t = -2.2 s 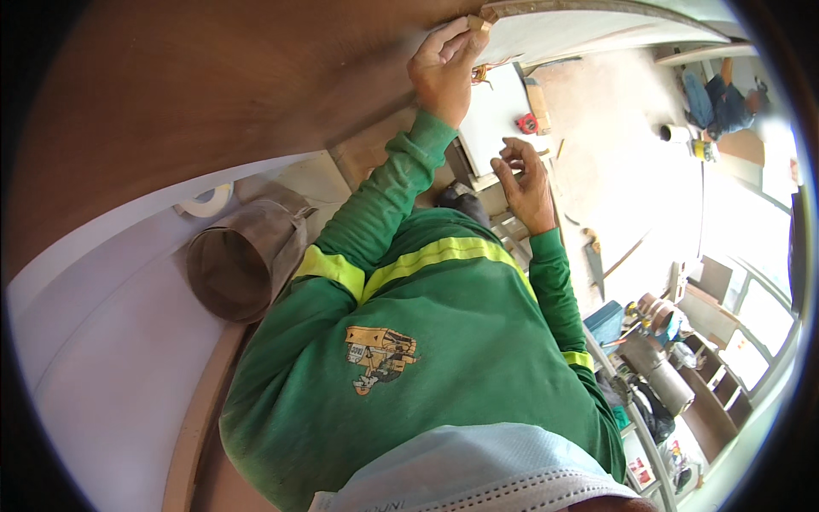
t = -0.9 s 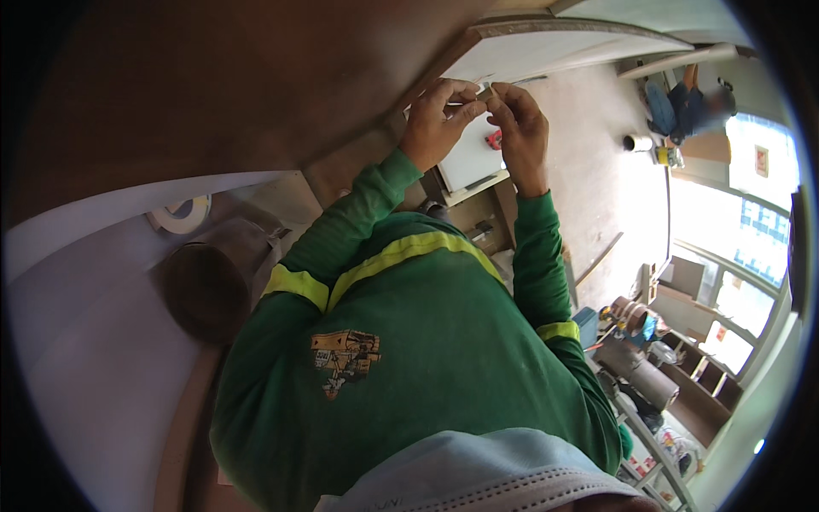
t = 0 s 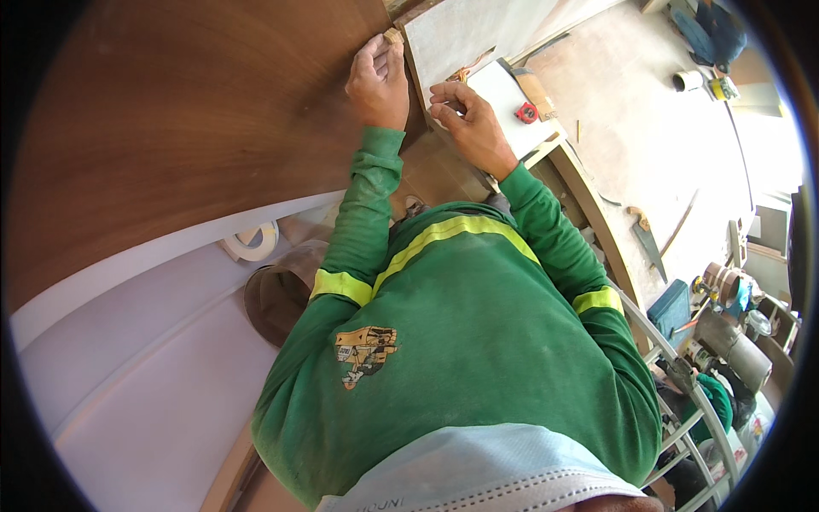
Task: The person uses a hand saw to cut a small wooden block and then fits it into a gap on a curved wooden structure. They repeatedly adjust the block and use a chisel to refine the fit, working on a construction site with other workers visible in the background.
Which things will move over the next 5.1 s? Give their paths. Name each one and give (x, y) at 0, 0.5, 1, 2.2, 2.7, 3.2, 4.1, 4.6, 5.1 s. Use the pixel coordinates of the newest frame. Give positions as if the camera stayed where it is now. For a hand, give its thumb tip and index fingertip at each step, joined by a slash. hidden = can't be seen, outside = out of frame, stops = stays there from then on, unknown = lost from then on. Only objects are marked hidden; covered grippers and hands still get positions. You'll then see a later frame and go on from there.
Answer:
left hand: (399, 45)/(385, 41) (394, 38)/(377, 35) (392, 41)/(382, 38) (372, 34)/(386, 36) stops
right hand: (439, 108)/(435, 94) (442, 114)/(439, 102) (451, 137)/(452, 125) (593, 287)/(594, 255) (477, 450)/(482, 437) (395, 368)/(397, 352) (445, 207)/(444, 202) (489, 203)/(487, 203) (439, 294)/(444, 293)

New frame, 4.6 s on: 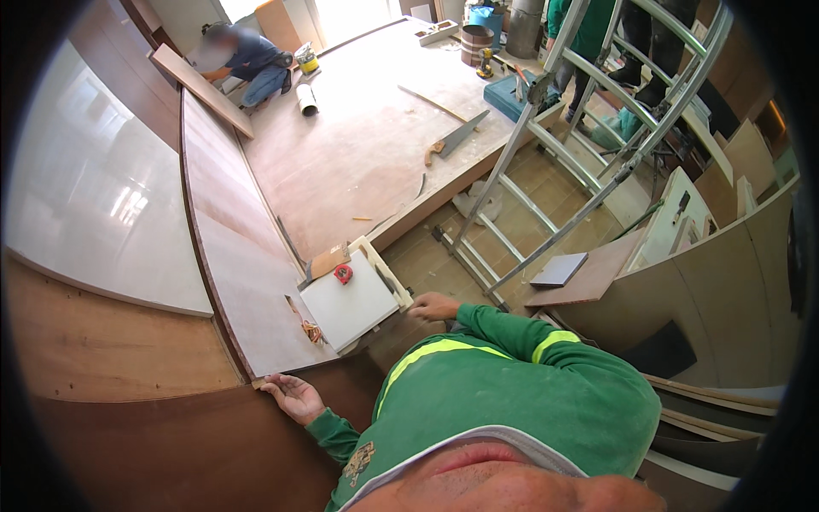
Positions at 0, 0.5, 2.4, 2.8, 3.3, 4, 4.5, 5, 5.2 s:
small wooden block: (258, 383) (258, 385) (267, 353) (261, 370) hidden hidden hidden (244, 368) (240, 365)
left hand: (263, 387)/(265, 378) (263, 390)/(265, 380) (278, 374)/(278, 370) (267, 379)/(272, 370) (262, 383)/(257, 374) (258, 390)/(283, 385) (264, 371)/(260, 363) (282, 359)/(285, 346) (356, 342)/(358, 331)
right hand: (416, 316)/(418, 315) (517, 348)/(516, 342) (504, 308)/(512, 308) (298, 345)/(299, 338) (263, 378)/(263, 372) (305, 365)/(304, 362) (251, 388)/(237, 374) (245, 369)/(239, 357) (242, 371)/(232, 356)

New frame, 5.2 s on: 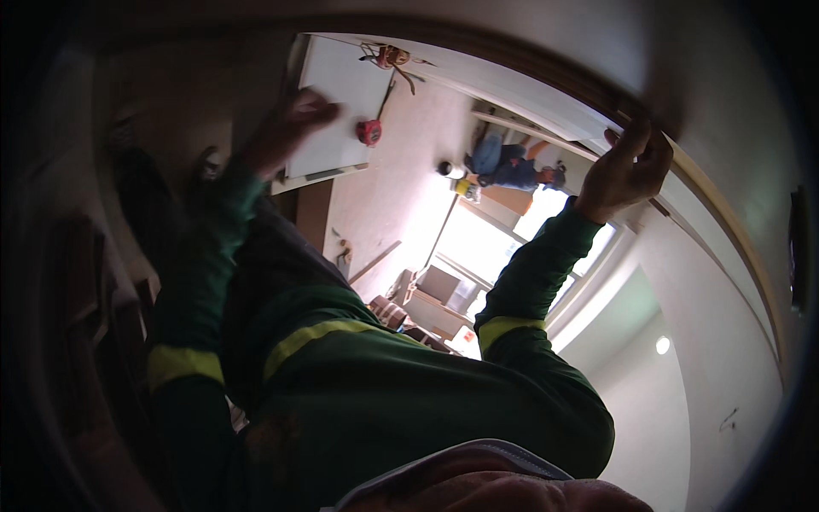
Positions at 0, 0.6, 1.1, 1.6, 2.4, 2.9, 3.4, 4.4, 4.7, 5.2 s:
small wooden block: (632, 113) (644, 135) (645, 132) (645, 138) hidden hidden hidden hidden hidden hidden
left hand: (343, 118)/(339, 120) (231, 144)/(231, 148) (225, 142)/(225, 147) (227, 145)/(224, 149) (271, 40)/(298, 36) (314, 12)/(320, 10) (214, 149)/(212, 152) (235, 181)/(223, 181) (240, 134)/(227, 138) (238, 166)/(224, 162)
right hand: (644, 128)/(642, 136) (657, 140)/(646, 136) (656, 142)/(645, 139) (655, 147)/(649, 139) (628, 119)/(632, 117) (465, 221)/(482, 209) (310, 312)/(312, 303) (132, 311)/(128, 306) (149, 300)/(144, 294) (181, 297)/(177, 295)

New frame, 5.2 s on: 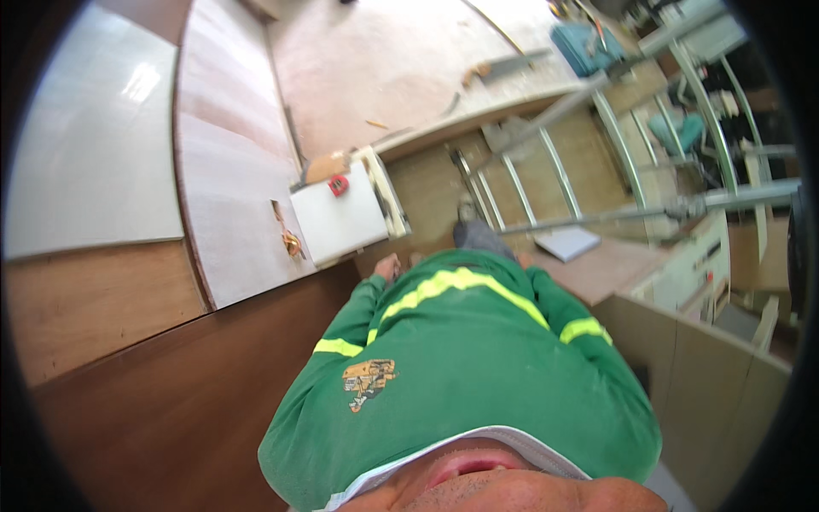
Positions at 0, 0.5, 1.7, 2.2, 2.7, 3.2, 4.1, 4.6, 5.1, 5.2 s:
left hand: (395, 257)/(396, 265) (396, 290)/(391, 296) (399, 286)/(402, 295) (425, 219)/(416, 227) (442, 150)/(435, 163) (443, 126)/(436, 140) (366, 112)/(363, 121) (312, 90)/(315, 99) (409, 50)/(407, 57) (451, 46)/(449, 52)
right hand: (507, 257)/(508, 258) (514, 260)/(512, 260) (515, 260)/(518, 261) (524, 76)/(526, 72) (541, 73)/(542, 68) (528, 90)/(533, 87) (538, 106)/(548, 109) (559, 110)/(565, 125) (569, 111)/(569, 124) (574, 110)/(573, 122)

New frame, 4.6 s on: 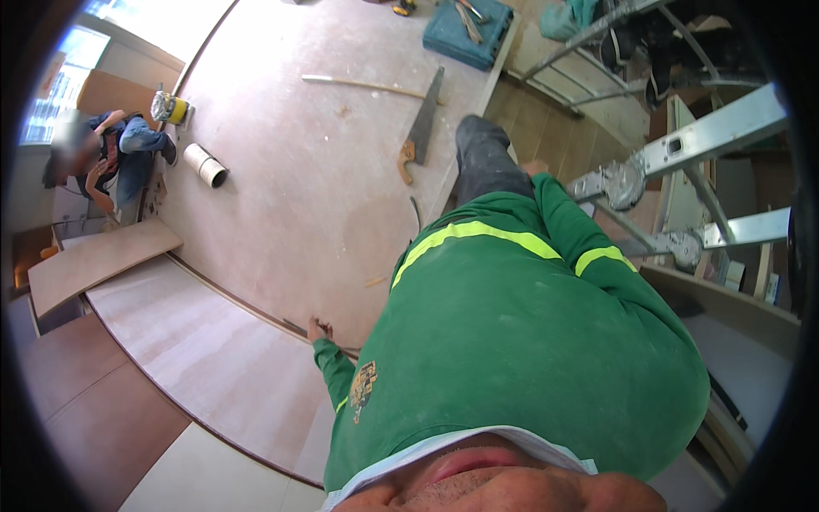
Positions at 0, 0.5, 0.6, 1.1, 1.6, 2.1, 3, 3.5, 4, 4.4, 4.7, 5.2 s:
pink plastic tool bag: hidden hidden hidden hidden hidden outside (456, 5) outside outside outside (370, 76) (359, 124)
left hand: (306, 316)/(314, 318) (348, 216)/(350, 220) (378, 176)/(378, 181) (416, 65)/(409, 70) (385, 76)/(377, 80) (383, 36)/(371, 37) (384, 35)/(375, 37) (384, 36)/(376, 37) (383, 63)/(377, 64) (380, 221)/(383, 227) (389, 292)/(397, 294) (389, 313)/(395, 315)
right hand: (516, 160)/(526, 165) (514, 139)/(520, 149) (514, 130)/(519, 140) (526, 91)/(527, 99) (502, 26)/(501, 29) outside (460, 4)/(464, 5) outside outside outside (377, 63)/(384, 63) (379, 150)/(384, 148)

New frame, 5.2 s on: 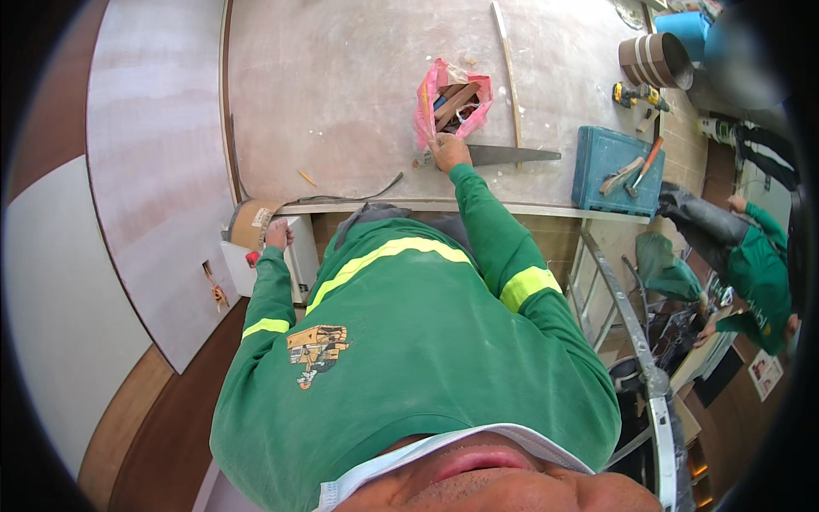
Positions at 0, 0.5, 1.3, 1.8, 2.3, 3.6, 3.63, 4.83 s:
pink plastic tool bag: (452, 108) (429, 111) (425, 111) (425, 111) (425, 111) (420, 96) (415, 98) (299, 131)
white rectangular block: hidden hidden hidden (388, 122) (331, 181) (355, 111) (349, 112) (254, 178)
chisel: hidden hidden hidden hidden (364, 234) (485, 271) (480, 270) hidden
left hand: (284, 217)/(286, 222) (288, 210)/(289, 209) (279, 254)/(278, 248) (324, 180)/(339, 179) (323, 164)/(334, 169) (362, 123)/(354, 115) (358, 122)/(350, 115) (265, 181)/(260, 180)
right hand: (430, 140)/(436, 142) (420, 123)/(420, 121) (441, 113)/(436, 100) (396, 143)/(401, 138) (359, 246)/(374, 245) (484, 255)/(480, 257) (482, 253)/(478, 255) (437, 118)/(441, 119)

